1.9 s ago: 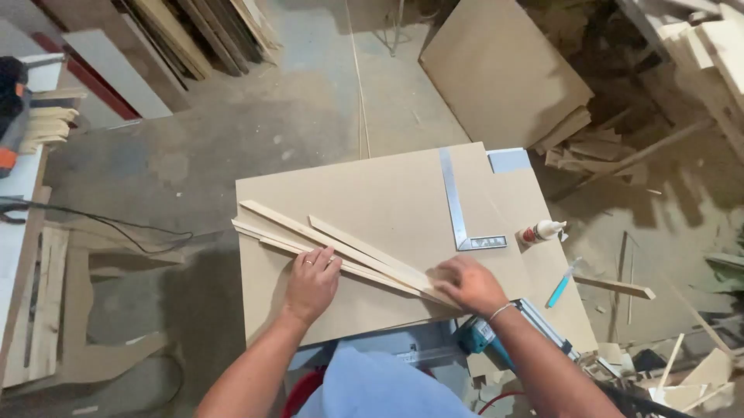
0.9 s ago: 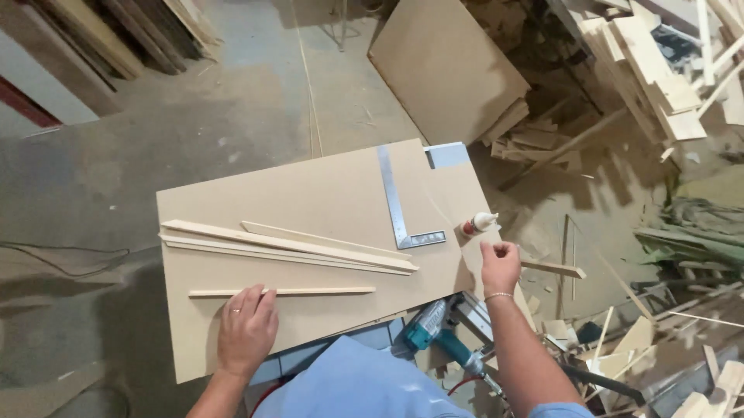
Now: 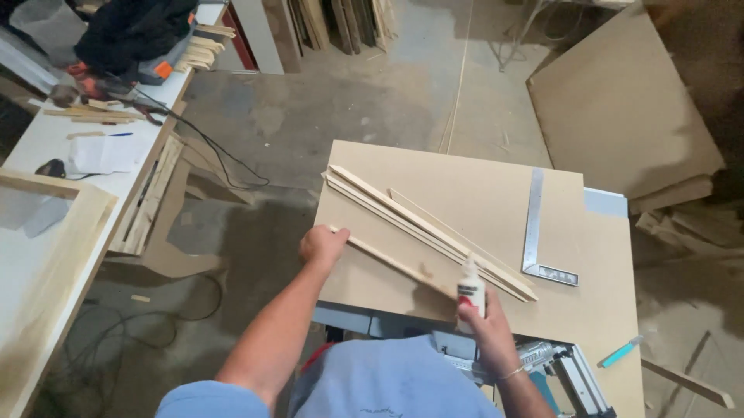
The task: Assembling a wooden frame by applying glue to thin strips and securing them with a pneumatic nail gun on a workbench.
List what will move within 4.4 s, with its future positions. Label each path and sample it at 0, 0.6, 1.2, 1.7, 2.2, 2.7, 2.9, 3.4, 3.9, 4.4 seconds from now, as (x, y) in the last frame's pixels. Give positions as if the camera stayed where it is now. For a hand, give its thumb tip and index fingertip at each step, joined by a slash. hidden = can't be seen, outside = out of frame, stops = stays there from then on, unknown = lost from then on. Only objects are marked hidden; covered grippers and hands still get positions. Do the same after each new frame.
white glue bottle: (471, 295) (558, 280) (430, 279) (357, 258) (350, 260) (372, 274) (382, 252) (362, 246) (343, 253) (335, 256)
short mitered wooden strip: (393, 264) (235, 161) (234, 266) (245, 278) (252, 280) (275, 280) (273, 277) (271, 277) stops
left hand: (346, 231)/(336, 241) (234, 172)/(247, 178) (294, 255)/(302, 249) (288, 257)/(310, 254) (277, 267)/(310, 251) (299, 271)/(320, 256) (296, 268)/(321, 260) (302, 264)/(319, 270) (299, 266)/(314, 273) (298, 265)/(311, 274)
right hand: (458, 307)/(467, 287) (581, 293)/(577, 252) (430, 283)/(461, 259) (350, 268)/(392, 244) (344, 275)/(394, 241) (370, 267)/(360, 253) (372, 261)/(412, 237) (352, 256)/(386, 233) (330, 264)/(367, 241) (321, 270)/(358, 243)

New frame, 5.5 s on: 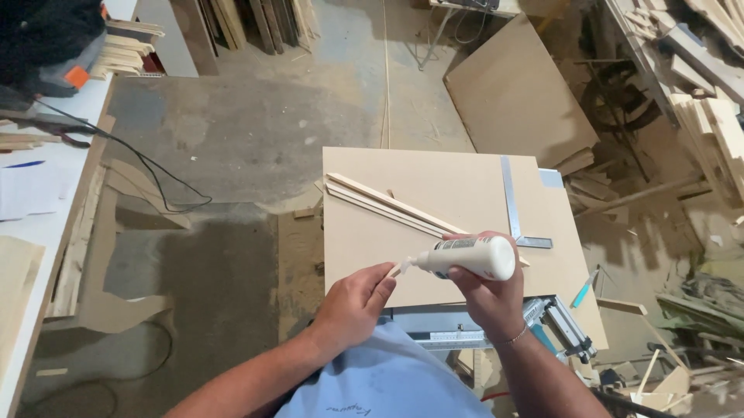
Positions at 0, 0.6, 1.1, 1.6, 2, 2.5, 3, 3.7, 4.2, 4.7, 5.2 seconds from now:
white glue bottle: (470, 257) (474, 257) (496, 251) (475, 270) (483, 270) (558, 249) (568, 266) (561, 264) (559, 267) (568, 260) (557, 292)
short mitered wooden strip: (355, 298) (358, 298) (359, 289) (344, 213) (394, 227) (405, 279) (419, 317) (405, 332) (397, 329) (361, 208) (385, 148)
left hand: (394, 277)/(401, 280) (396, 278)/(406, 273) (387, 270)/(388, 255) (262, 143)/(286, 136) (335, 194)/(345, 195) (458, 269)/(453, 257) (470, 283)/(462, 265) (478, 283)/(465, 263) (474, 282)/(460, 262) (418, 258)/(422, 254) (319, 175)/(322, 173)
right hand: (450, 271)/(473, 242) (457, 271)/(481, 241) (494, 252)/(501, 236) (485, 255)/(455, 259) (489, 254)/(464, 259) (569, 244)/(549, 239) (565, 276)/(564, 252) (560, 270)/(563, 249) (554, 276)/(561, 254) (570, 261)/(568, 245) (554, 292)/(543, 284)

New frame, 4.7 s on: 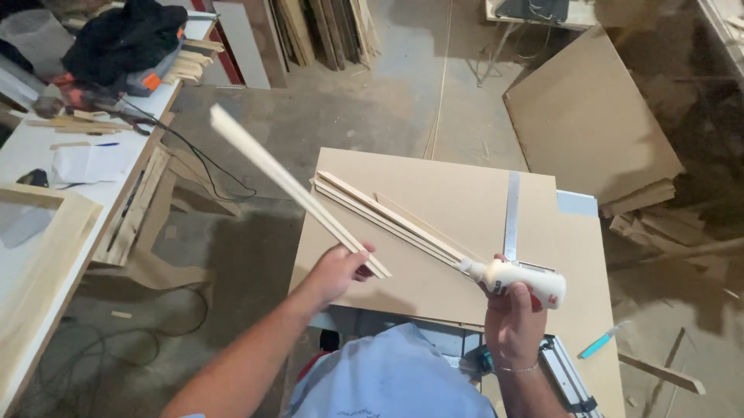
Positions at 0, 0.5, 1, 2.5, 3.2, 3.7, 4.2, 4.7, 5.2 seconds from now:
white glue bottle: (520, 282) (519, 321) (515, 346) (591, 290) (583, 290) (579, 291) (575, 290) (583, 288) (580, 285)
short mitered wooden strip: (298, 192) (368, 151) (368, 171) (364, 166) stops
short mitered wooden strip: (425, 225) (425, 225) (425, 225) (410, 290) stops
left hand: (365, 253)/(375, 252) (309, 168)/(314, 167) (311, 157)/(316, 158) (410, 298)/(410, 285) stops
right hand: (517, 282)/(527, 266) (515, 320)/(507, 309) (516, 344)/(532, 337) (596, 289)/(595, 276) (577, 296)/(595, 279) (572, 295)/(591, 281) (568, 293)/(585, 277) (572, 289)/(591, 275) (570, 287)/(592, 273)

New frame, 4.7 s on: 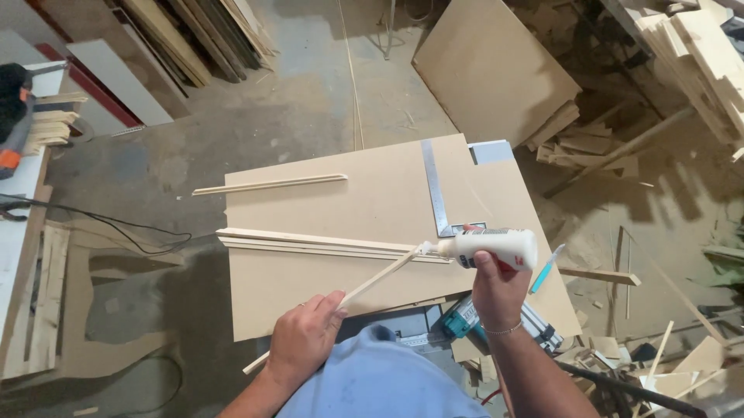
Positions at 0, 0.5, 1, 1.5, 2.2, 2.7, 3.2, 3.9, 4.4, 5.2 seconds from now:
white glue bottle: (491, 247) (486, 246) (495, 246) (454, 277) (412, 317) (412, 309) (424, 300) (428, 298) (543, 197) (538, 216)
short mitered wooden strip: (335, 309) (335, 307) (312, 280) (209, 246) (248, 274) (249, 273) (253, 272) (253, 272) (199, 286) (147, 297)
left hand: (342, 312)/(342, 296) (342, 310)/(342, 294) (312, 285)/(311, 281) (180, 245)/(200, 244) (223, 273)/(242, 277) (224, 273)/(246, 279) (227, 273)/(245, 281) (228, 273)/(245, 279) (186, 284)/(202, 281) (189, 306)/(190, 301)
right hand: (480, 253)/(496, 232) (476, 252)/(494, 230) (489, 249)/(500, 229) (441, 288)/(459, 261) (401, 330)/(429, 289) (403, 321)/(429, 284) (413, 312)/(440, 273) (417, 311)/(446, 277) (536, 189)/(542, 184) (523, 231)/(530, 226)

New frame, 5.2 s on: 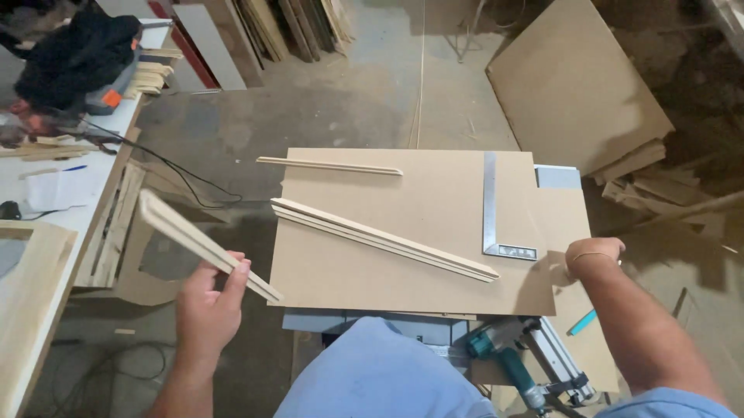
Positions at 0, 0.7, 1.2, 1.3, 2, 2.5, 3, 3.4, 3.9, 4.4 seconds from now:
short mitered wooden strip: (209, 248) (338, 279) stops
long mitered wooden strip: (385, 236) (387, 235) (439, 209) (441, 204) (457, 197) (452, 177) (508, 175) (482, 177) (478, 205) (417, 181)
long mitered wooden strip: (381, 245) (385, 243) (437, 216) (439, 211) (464, 202) (471, 179) (514, 182) (506, 177) (479, 171) (379, 189)
metal try square: (489, 222) (489, 222) (489, 222) (489, 222) (501, 219) (452, 207) (461, 212) stops
left hand: (243, 266)/(243, 261) (338, 284)/(340, 278) (337, 281)/(340, 277) (342, 285)/(341, 275) (367, 229)/(365, 214) (379, 228)/(377, 221) (428, 233)/(424, 225) (416, 230)/(412, 227) (389, 214)/(388, 205) (326, 206)/(330, 195)
right hand: (577, 268)/(586, 266) (456, 266)/(458, 256) (513, 212)/(514, 205) (502, 217)/(506, 208) (490, 253)/(501, 245) (429, 228)/(438, 221) (450, 214)/(447, 216) (444, 207)/(445, 208) (445, 224)/(448, 225) (399, 206)/(404, 214)

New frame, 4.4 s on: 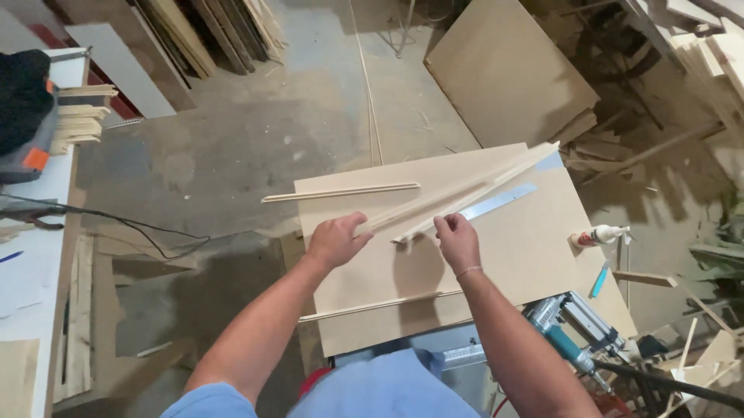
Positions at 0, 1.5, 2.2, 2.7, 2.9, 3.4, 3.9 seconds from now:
short mitered wooden strip: (381, 305) (381, 305) (348, 258) (388, 291) (396, 293) stops
long mitered wooden strip: (477, 194) (567, 366) (545, 333) (523, 315) (513, 312) (313, 266) (227, 214)
long mitered wooden strip: (423, 207) (479, 192) stops
left hand: (368, 234)/(364, 221) (445, 269)/(435, 255) (378, 277)/(379, 276) (427, 309)/(422, 306) (450, 309)/(450, 294) (271, 244)/(282, 248) (282, 248)/(283, 253)
right hand: (437, 218)/(440, 224) (534, 328)/(539, 316) (504, 318)/(506, 297) (480, 302)/(482, 281) (466, 291)/(468, 269) (432, 353)/(426, 322) (369, 306)/(368, 286)

